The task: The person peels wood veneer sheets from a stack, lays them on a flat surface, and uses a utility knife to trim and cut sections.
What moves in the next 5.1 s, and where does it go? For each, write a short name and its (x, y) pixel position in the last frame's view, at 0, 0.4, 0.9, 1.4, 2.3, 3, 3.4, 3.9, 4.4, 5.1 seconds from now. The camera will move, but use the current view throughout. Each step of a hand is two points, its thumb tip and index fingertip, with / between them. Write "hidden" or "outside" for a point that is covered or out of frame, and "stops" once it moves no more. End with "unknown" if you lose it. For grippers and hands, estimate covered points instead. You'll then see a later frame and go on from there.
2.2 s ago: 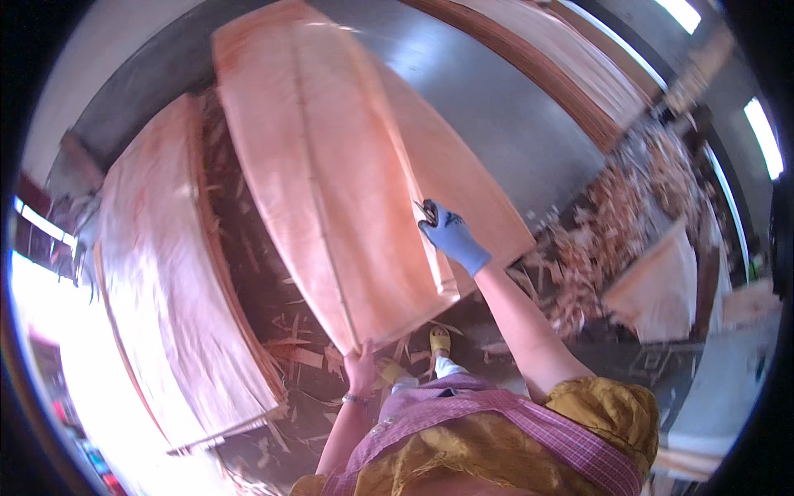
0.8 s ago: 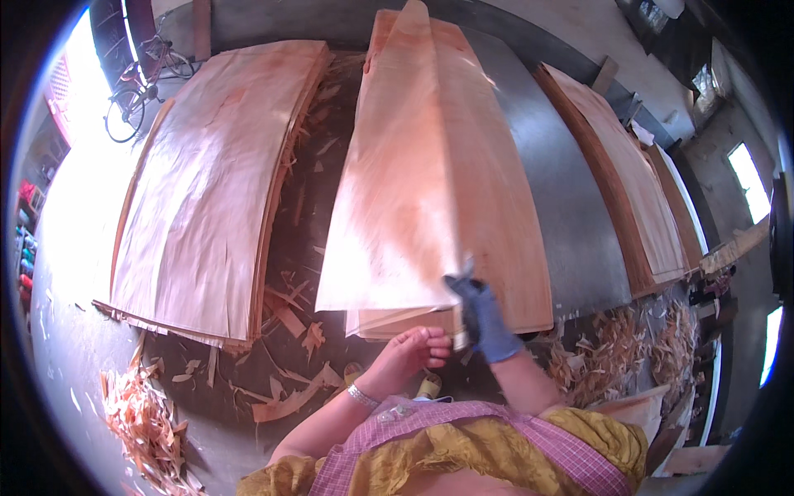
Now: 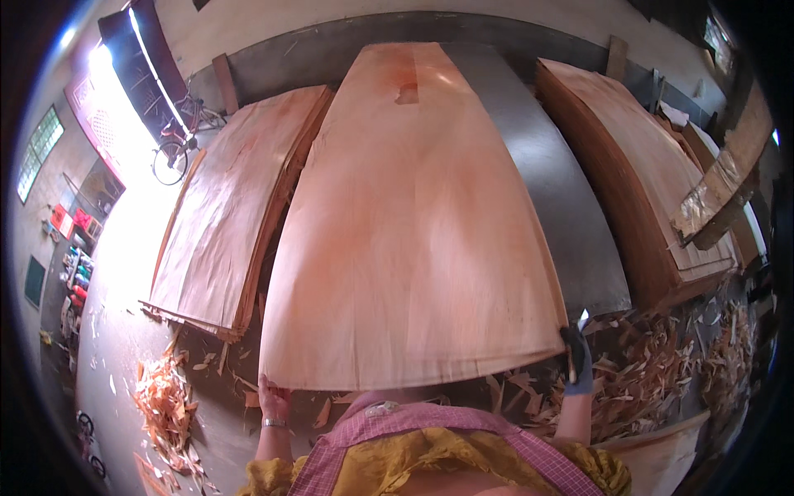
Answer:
large veneer sheet with a hole: (416, 211) (469, 191) (488, 174) (570, 181) (469, 185) stops
utility knife: (579, 327) (592, 309) (611, 287) (617, 306) (629, 364) (708, 278) (640, 263) (600, 264) (610, 241) (691, 155)
long thin veneer strip: hidden hidden hidden hidden (609, 243) (691, 243) (686, 219) stops
torn scrap veneer sheet: hidden hidden hidden hidden (587, 234) (587, 234) (587, 234) (580, 226) (599, 204) (660, 161)
left hand: (259, 370)/(271, 369) (325, 318)/(329, 322) (382, 299)/(387, 306) (544, 298)/(533, 279) (561, 299)/(553, 285) (586, 262)/(577, 256) (589, 205)/(582, 193) (582, 186)/(569, 177) (578, 195)/(569, 183) (616, 173)/(620, 181)
right hand: (567, 329)/(562, 325) (585, 311)/(594, 306) (614, 286)/(614, 293) (611, 305)/(611, 310) (623, 360)/(624, 368) (706, 279)/(708, 276) (643, 261)/(641, 259) (596, 265)/(596, 267) (607, 243)/(610, 238) (685, 152)/(681, 153)

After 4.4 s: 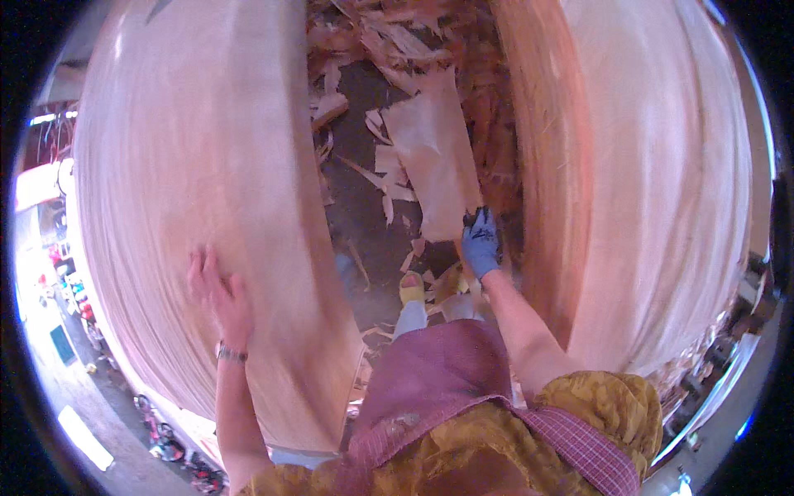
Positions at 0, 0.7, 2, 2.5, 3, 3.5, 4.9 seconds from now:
utility knife: (479, 217) hidden hidden hidden outside outside outside
torn scrap veneer sheet: (434, 155) (648, 230) hidden (179, 7) (257, 15) (276, 12) (291, 10)
left hand: (234, 271)/(208, 247) (484, 90)/(513, 106) unknown

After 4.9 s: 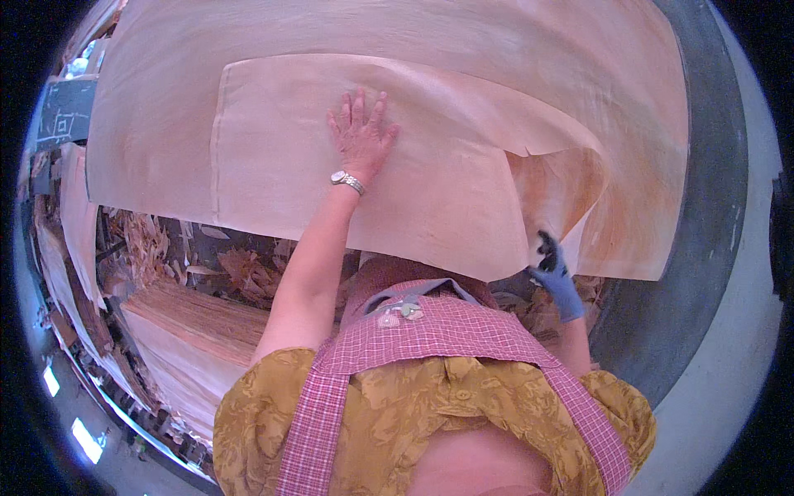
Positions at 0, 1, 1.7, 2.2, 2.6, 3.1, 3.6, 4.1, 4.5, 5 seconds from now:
utility knife: (547, 248) (511, 186) (423, 100) (279, 87) (292, 120) (325, 192) (391, 211) (521, 205) (477, 130) (287, 63)
left hand: (395, 126)/(384, 94) (407, 138)/(398, 102) (268, 102)/(250, 85) (263, 102)/(260, 81) (277, 96)/(266, 78) (280, 94)/(262, 74) (352, 105)/(335, 82) (345, 106)/(327, 83) (349, 109)/(330, 85) (319, 87)/(295, 70)
right hand: (529, 261)/(540, 233) (514, 185)/(525, 159) (423, 104)/(421, 80) (282, 97)/(293, 86) (296, 136)/(305, 123) (341, 208)/(338, 194) (411, 218)/(403, 208) (533, 211)/(527, 203) (485, 141)/(481, 133) (293, 76)/(294, 64)

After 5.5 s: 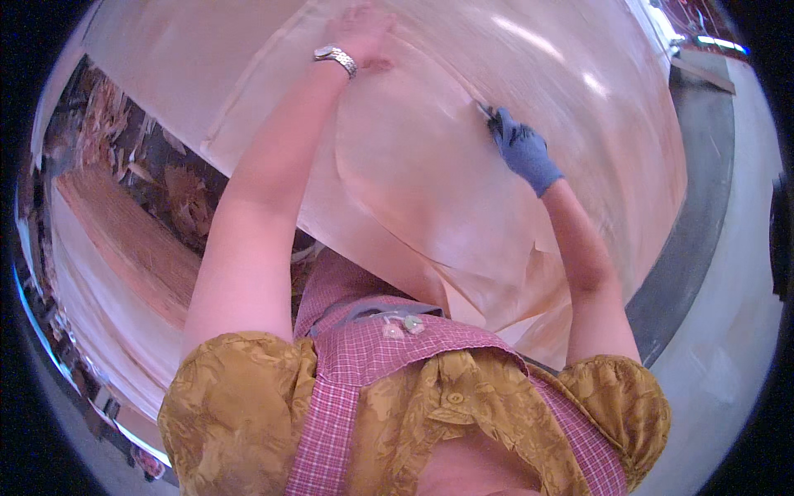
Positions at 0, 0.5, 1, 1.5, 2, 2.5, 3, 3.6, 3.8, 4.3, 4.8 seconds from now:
utility knife: (488, 114) (529, 197) (490, 297) (577, 210) (564, 179) (527, 167) (532, 171) (533, 166) (533, 165) (484, 217) (648, 202)
torn scrap veneer sheet: (403, 167) (403, 167) (403, 167) (415, 147) (387, 117) (334, 73) (320, 90) (284, 87) (261, 83) (347, 18) (478, 39)
left hand: (383, 59)/(394, 21) (488, 153)/(504, 129) (507, 200)/(524, 176) (502, 195)/(521, 154) (495, 189)/(504, 156) (358, 30)/(384, 3) (356, 25)/(377, 12) (282, 21)/(295, 1) outside outside outside
right hand: (493, 124)/(499, 117) (531, 212)/(537, 202) (487, 313)/(496, 303) (575, 217)/(580, 219) (560, 179)/(561, 183) (524, 177)/(535, 175) (529, 178)/(536, 177) (529, 176)/(537, 173) (528, 173)/(538, 171) (456, 233)/(481, 209) (642, 197)/(646, 190)

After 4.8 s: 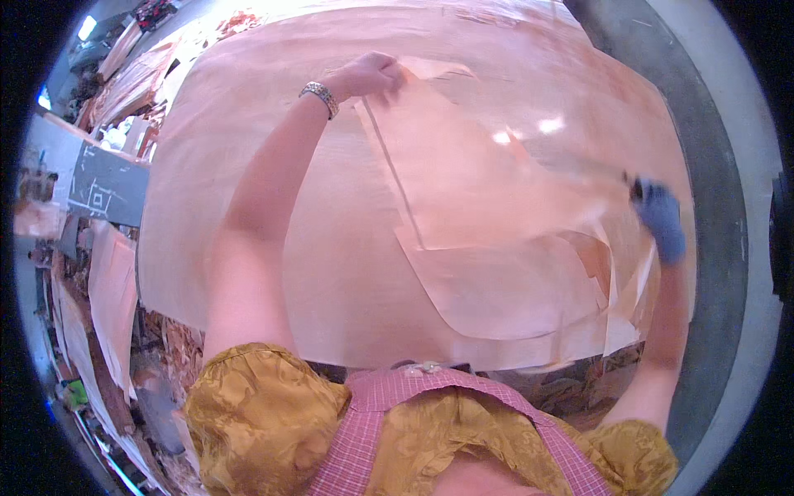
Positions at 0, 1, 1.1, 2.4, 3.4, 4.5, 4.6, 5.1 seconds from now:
utility knife: (634, 186) (415, 291) (403, 293) (109, 244) (83, 272) (306, 393) (358, 392) (484, 352)
torn scrap veneer sheet: (459, 174) (407, 75) stops
white tape strip: hidden hidden hidden (53, 196) (73, 251) (289, 372) (345, 361) (472, 330)
left hand: (391, 82)/(392, 82) (227, 267)/(228, 274) (217, 275)/(219, 284) (59, 201)/(63, 204) (111, 247)/(119, 244) (291, 360)/(292, 353) (353, 341)/(352, 334) (442, 326)/(465, 321)
right hand: (628, 188)/(628, 179) (409, 297)/(410, 295) (401, 299)/(402, 298) (108, 251)/(110, 251) (81, 274)/(83, 270) (281, 384)/(299, 373) (337, 383)/(346, 373) (468, 350)/(462, 345)

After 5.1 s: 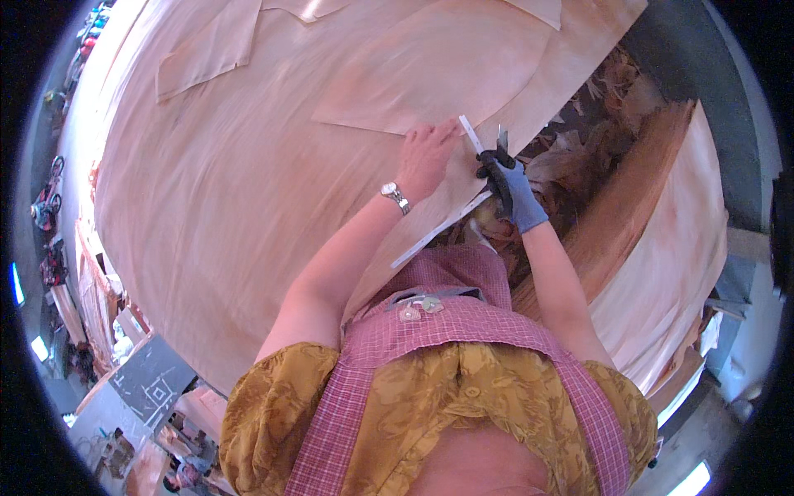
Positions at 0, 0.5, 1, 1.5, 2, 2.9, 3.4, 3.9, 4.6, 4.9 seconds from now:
utility knife: (502, 145) (482, 157) (554, 66) (546, 30) outside outside (386, 43) (366, 109) outside hidden
cut veneer patch: (428, 74) (428, 74) (428, 74) (428, 74) (428, 74) (454, 68) (481, 75) (490, 79) (481, 78) (450, 79)
white tape strip: (473, 136) (456, 153) (536, 67) (573, 86) (545, 27) outside (395, 54) (378, 112) (384, 9) hidden
small ragged veneer offcut: hidden hidden hidden hidden hidden hidden (402, 131) (406, 140) outside outside
left hand: (442, 155)/(455, 131) (452, 171)/(461, 144) (519, 95)/(525, 69) (520, 59)/(519, 39) (485, 23)/outside (403, 53)/(398, 45) (456, 68)/(453, 55) (461, 69)/(455, 56) (453, 62)/(449, 48) (459, 62)/(455, 45)
right hand: (487, 155)/(479, 157) (474, 170)/(470, 175) (547, 76)/(541, 77) (546, 40)/(544, 45) (477, 9)/(488, 9) outside (416, 56)/(401, 48) (402, 113)/(376, 105) outside unknown

